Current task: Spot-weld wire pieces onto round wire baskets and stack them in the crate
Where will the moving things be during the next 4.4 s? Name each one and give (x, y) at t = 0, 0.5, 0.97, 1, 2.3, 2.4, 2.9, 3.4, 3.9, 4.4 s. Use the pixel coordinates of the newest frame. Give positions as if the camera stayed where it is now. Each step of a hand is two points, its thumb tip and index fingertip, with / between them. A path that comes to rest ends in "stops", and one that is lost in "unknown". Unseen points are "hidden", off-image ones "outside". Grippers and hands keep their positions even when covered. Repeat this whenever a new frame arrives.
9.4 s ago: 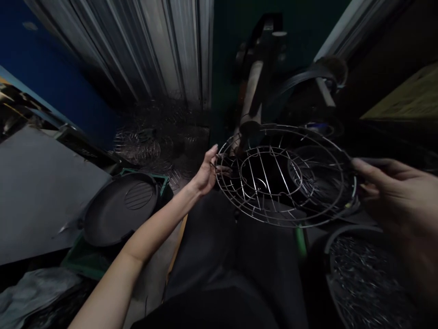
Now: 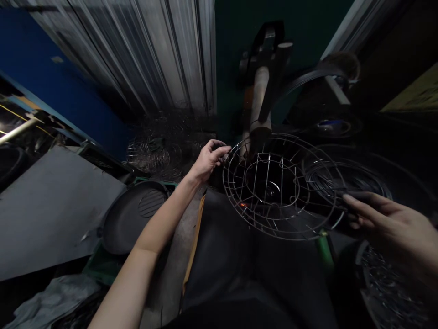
round wire basket: (282, 186) (290, 182) (249, 221) (240, 216) (229, 145) (230, 147) (226, 151) (224, 151) (223, 151) (227, 150)
left hand: (231, 147)/(224, 146) (222, 142)/(221, 148) (201, 174)/(195, 174) (196, 172)/(189, 171) (195, 110)/(183, 114) (192, 121)/(182, 125) (183, 138)/(175, 141) (181, 139)/(173, 145) (182, 141)/(173, 145) (243, 110)/(217, 102)
right hand: (334, 202)/(345, 197) (356, 167)/(375, 160) (300, 214)/(309, 208) (291, 207)/(299, 202) (278, 149)/(279, 150) (271, 160)/(272, 158) (263, 160)/(264, 160) (260, 157)/(262, 160) (262, 161)/(264, 158) (297, 214)/(294, 204)

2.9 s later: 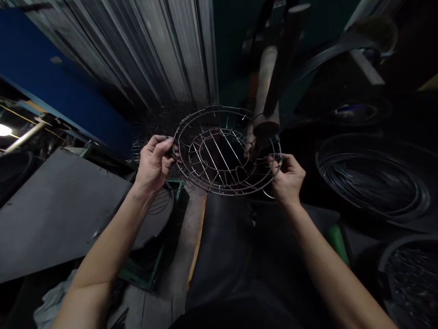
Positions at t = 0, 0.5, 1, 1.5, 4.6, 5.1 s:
left hand: (176, 139)/(168, 142) (175, 140)/(168, 146) (175, 142)/(168, 146) (237, 106)/(207, 97) (226, 207)/(228, 203) (226, 205)/(226, 198)
right hand: (269, 158)/(270, 158) (266, 155)/(269, 157) (268, 159)/(271, 155) (309, 220)/(305, 208) (374, 65)/(383, 57) unknown

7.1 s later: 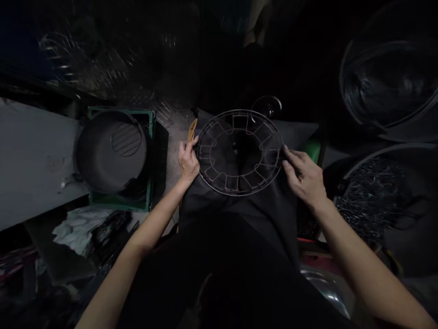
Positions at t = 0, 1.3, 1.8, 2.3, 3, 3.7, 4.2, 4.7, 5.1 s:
large wire ring: (239, 153) (238, 146) (240, 158) (240, 158) (240, 158) (237, 161) (239, 159) stops
round barred wire grate: (126, 140) (126, 140) (124, 145) (103, 116) (249, 157) (238, 158) stops
left hand: (192, 146)/(198, 138) (196, 148)/(202, 137) (134, 144)/(127, 143) (96, 130)/(106, 126) (222, 194)/(227, 182) (199, 135)/(203, 117) (208, 135)/(212, 124) stops
right hand: (283, 163)/(281, 146) (241, 191)/(281, 170) unknown

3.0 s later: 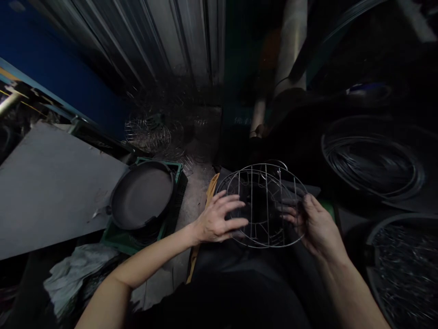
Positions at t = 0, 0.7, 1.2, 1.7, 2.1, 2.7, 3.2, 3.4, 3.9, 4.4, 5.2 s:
round wire basket frame: (259, 208) (254, 209) (256, 209) (254, 208) (254, 207) (263, 185) (267, 194) (262, 189) (259, 193) (269, 198) (264, 167)
large wire ring: (259, 208) (254, 209) (256, 208) (254, 207) (255, 206) (260, 195) (265, 200) (259, 194) (257, 199) (267, 207) (264, 170)
round barred wire grate: (264, 205) (254, 206) (256, 206) (255, 204) (255, 204) (260, 200) (266, 203) (260, 199) (257, 203) (268, 212) (264, 172)
small bent wire piece: hidden hidden hidden hidden hidden hidden hidden hidden (375, 248) (334, 222) (258, 173)
left hand: (243, 233)/(247, 221) (225, 183)/(228, 172) (230, 184)/(233, 177) (230, 183)/(233, 177) (229, 184)/(232, 179) (225, 194)/(226, 187) (257, 206)/(266, 175) (252, 198)/(252, 163) (252, 211)/(250, 173) (252, 205)/(258, 181) (241, 177)/(255, 159)
right hand: (304, 193)/(295, 196) (291, 195)/(286, 187) (288, 208)/(288, 196) (287, 213)/(290, 201) (284, 214)/(286, 211) (295, 214)/(287, 209) (286, 214)/(270, 205) (297, 213)/(283, 201) (375, 239)/(388, 253) unknown

